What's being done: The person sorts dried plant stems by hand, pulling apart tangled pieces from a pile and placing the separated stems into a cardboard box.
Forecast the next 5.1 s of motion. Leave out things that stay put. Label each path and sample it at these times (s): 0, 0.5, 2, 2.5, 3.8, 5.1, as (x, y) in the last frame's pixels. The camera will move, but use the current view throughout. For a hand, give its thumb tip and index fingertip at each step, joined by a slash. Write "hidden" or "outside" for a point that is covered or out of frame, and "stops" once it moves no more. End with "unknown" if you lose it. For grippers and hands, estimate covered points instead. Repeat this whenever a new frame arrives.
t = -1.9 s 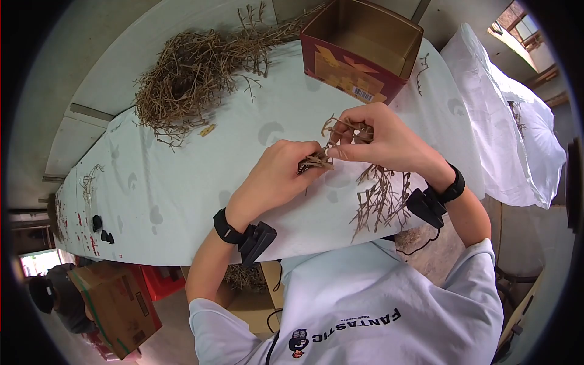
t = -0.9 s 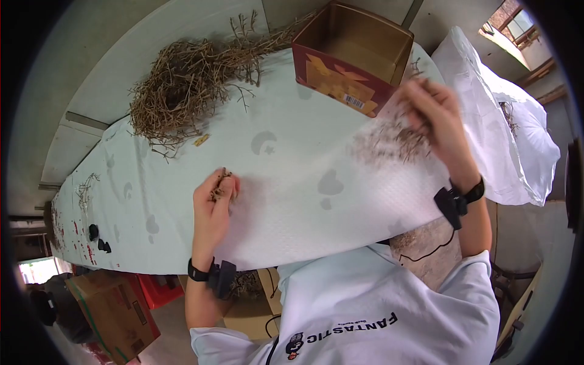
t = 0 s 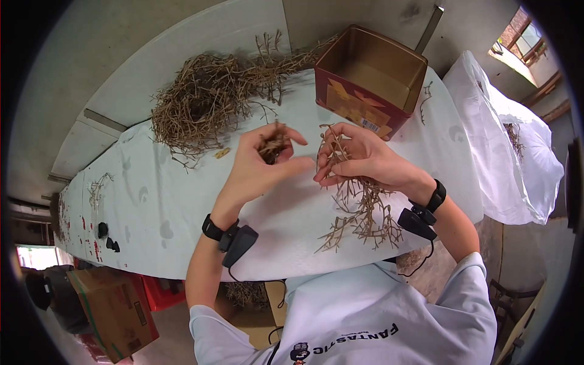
bundle of short dried stem pieces: (272, 146) (281, 118) (272, 109) (284, 115) (272, 141) (282, 126)
branching dried plant stem: (360, 196) (363, 158) (331, 153) (335, 145) (326, 187) (351, 155)
left hand: (300, 145)/(298, 146) (309, 122)/(307, 123) (306, 113)/(297, 104) (305, 127)/(297, 119) (278, 112)/(257, 130) (316, 147)/(283, 143)
right hand: (337, 170)/(322, 146) (349, 126)/(341, 121) (315, 134)/(316, 106) (333, 127)/(323, 115) (314, 188)/(313, 199) (380, 99)/(354, 87)

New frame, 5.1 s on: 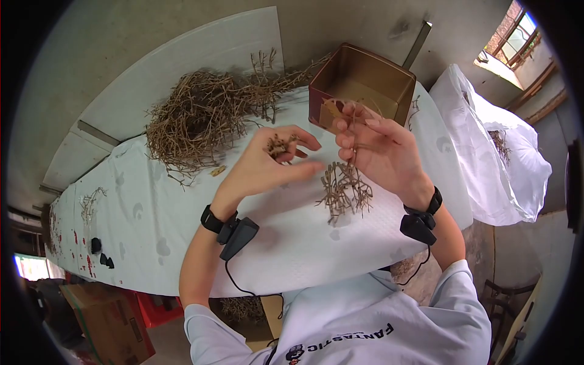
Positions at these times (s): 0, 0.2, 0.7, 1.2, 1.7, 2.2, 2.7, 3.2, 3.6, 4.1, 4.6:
bundle of short dried stem pieces: (280, 146) (299, 157) (301, 159) (305, 161) (305, 166) (304, 178) (301, 170) (283, 148) (314, 171) (302, 159) (305, 169)
branching dried plant stem: (347, 173) (355, 161) (354, 168) (356, 168) (357, 169) (355, 173) (351, 170) (362, 163) (355, 174) (348, 182) (349, 175)
left hand: (313, 166)/(281, 163) (334, 184)/(302, 176) (334, 167)/(299, 169) (329, 183)/(300, 172) (327, 185)/(301, 175) (323, 202)/(307, 187) (296, 170)/(294, 161) (311, 156)/(297, 142) (342, 179)/(337, 171) (334, 172)/(318, 168) (324, 182)/(308, 168)
right hand: (373, 119)/(348, 109) (380, 121)/(364, 101) (362, 148)/(360, 121) (344, 166)/(355, 123) (343, 171)/(344, 131) (337, 195)/(337, 185) (348, 180)/(352, 184) (367, 148)/(349, 147) (356, 155)/(342, 157) (348, 167)/(352, 164) (353, 160)/(354, 167)

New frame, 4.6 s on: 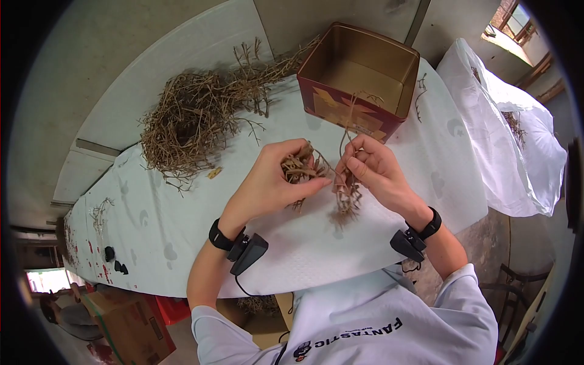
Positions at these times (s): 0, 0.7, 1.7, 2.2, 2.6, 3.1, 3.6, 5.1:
bundle of short dried stem pieces: (297, 169) (305, 176) (305, 198) (278, 202) (234, 179) (325, 203) (293, 196) (279, 198)
branching dried plant stem: (347, 173) (345, 179) (372, 196) (348, 190) (358, 164) (351, 157) (362, 155) (335, 194)
left hand: (320, 182)/(300, 168) (311, 180)/(301, 175) (335, 204)/(313, 208) (306, 222)/(286, 210) (269, 175)/(257, 161) (348, 206)/(334, 194) (321, 199)/(306, 197) (299, 183)/(293, 189)
right hand: (350, 157)/(352, 163) (333, 189)/(340, 173) (352, 181)/(352, 186) (336, 209)/(340, 210) (354, 169)/(349, 149) (342, 179)/(339, 155) (350, 180)/(354, 169) (350, 221)/(341, 211)

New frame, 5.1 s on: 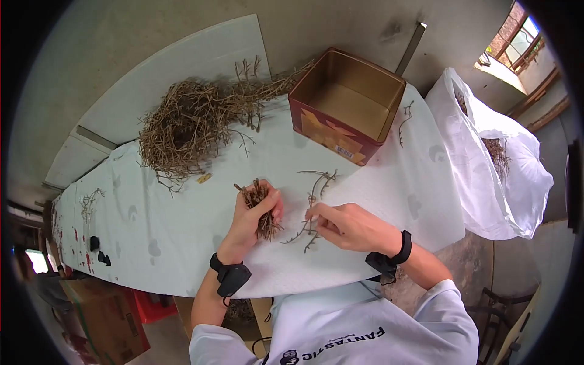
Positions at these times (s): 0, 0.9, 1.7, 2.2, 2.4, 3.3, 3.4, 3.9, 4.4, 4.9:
bundle of short dried stem pieces: (260, 206) (263, 211) (292, 236) (256, 272) (219, 313) hidden hidden hidden hidden hidden
branching dried plant stem: (312, 208) (317, 215) (440, 266) hidden hidden hidden hidden hidden hidden hidden
branching dried plant stem: hidden hidden hidden hidden hidden hidden hidden (231, 87) (344, 183) (229, 153)
left hand: (279, 194)/(274, 199) (281, 196)/(274, 199) (310, 224)/(301, 224) (263, 268)/(259, 260) (222, 313)/(223, 303) (164, 251)/(161, 232) (189, 175)/(175, 150) (203, 125)/(190, 101) (202, 133)/(191, 115) (279, 195)/(263, 152)
right hand: (324, 233)/(316, 224) (334, 189)/(330, 178) (455, 275)/(454, 273) (429, 279)/(432, 271) (406, 291)/(406, 281) (238, 154)/(242, 135) (231, 115)/(236, 98) (263, 56)/(264, 56) outside (259, 13)/(254, 22)

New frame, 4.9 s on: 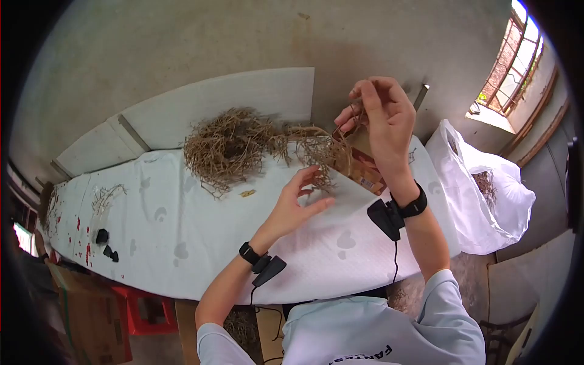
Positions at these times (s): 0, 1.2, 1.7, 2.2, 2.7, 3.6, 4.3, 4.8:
branching dried plant stem: (330, 153) (348, 222) (363, 225) (351, 234) (348, 244) (346, 225) (355, 235) (346, 225)
small bundle of dried stem pieces: hidden hidden (324, 216) (306, 217) (274, 214) (307, 199) (303, 214) (276, 203)
left hand: (328, 203)/(319, 171) (331, 241)/(332, 232) (325, 216)/(323, 212) (321, 225)/(307, 227) (276, 205)/(266, 214) (323, 205)/(296, 208) (322, 222)/(306, 221) (293, 200)/(284, 205)
right hand: (368, 84)/(359, 85) (343, 230)/(339, 218) (356, 218)/(356, 216) (345, 229)/(343, 224) (349, 243)/(345, 235) (347, 209)/(342, 199) (353, 218)/(349, 213) (358, 219)/(352, 207)

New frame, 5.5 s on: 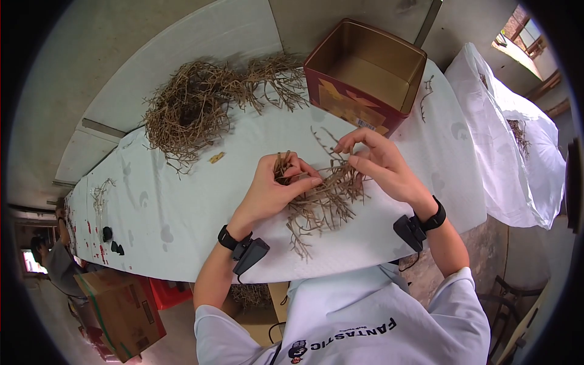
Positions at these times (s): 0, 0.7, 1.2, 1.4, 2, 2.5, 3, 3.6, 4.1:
branching dried plant stem: (328, 194) (330, 178) (326, 180) (332, 177) (308, 175) (302, 171) (310, 167) (346, 139) (310, 167)
small bundle of dried stem pieces: (284, 169) (242, 160) (266, 164) (262, 162) (248, 154) (241, 160) (235, 156) (163, 155) (235, 150)
left hand: (316, 181)/(282, 177) (264, 141)/(242, 159) (292, 164)/(263, 169) (293, 164)/(260, 168) (278, 154)/(252, 167) (271, 156)/(243, 166) (259, 153)/(238, 163) (175, 147)/(177, 147) (260, 147)/(262, 139)
right hand: (352, 159)/(346, 149) (373, 157)/(373, 150) (368, 166)/(371, 157) (376, 160)/(374, 149) (314, 173)/(310, 168) (293, 162)/(290, 159) (301, 157)/(302, 152) (337, 102)/(341, 103) (290, 145)/(292, 147)

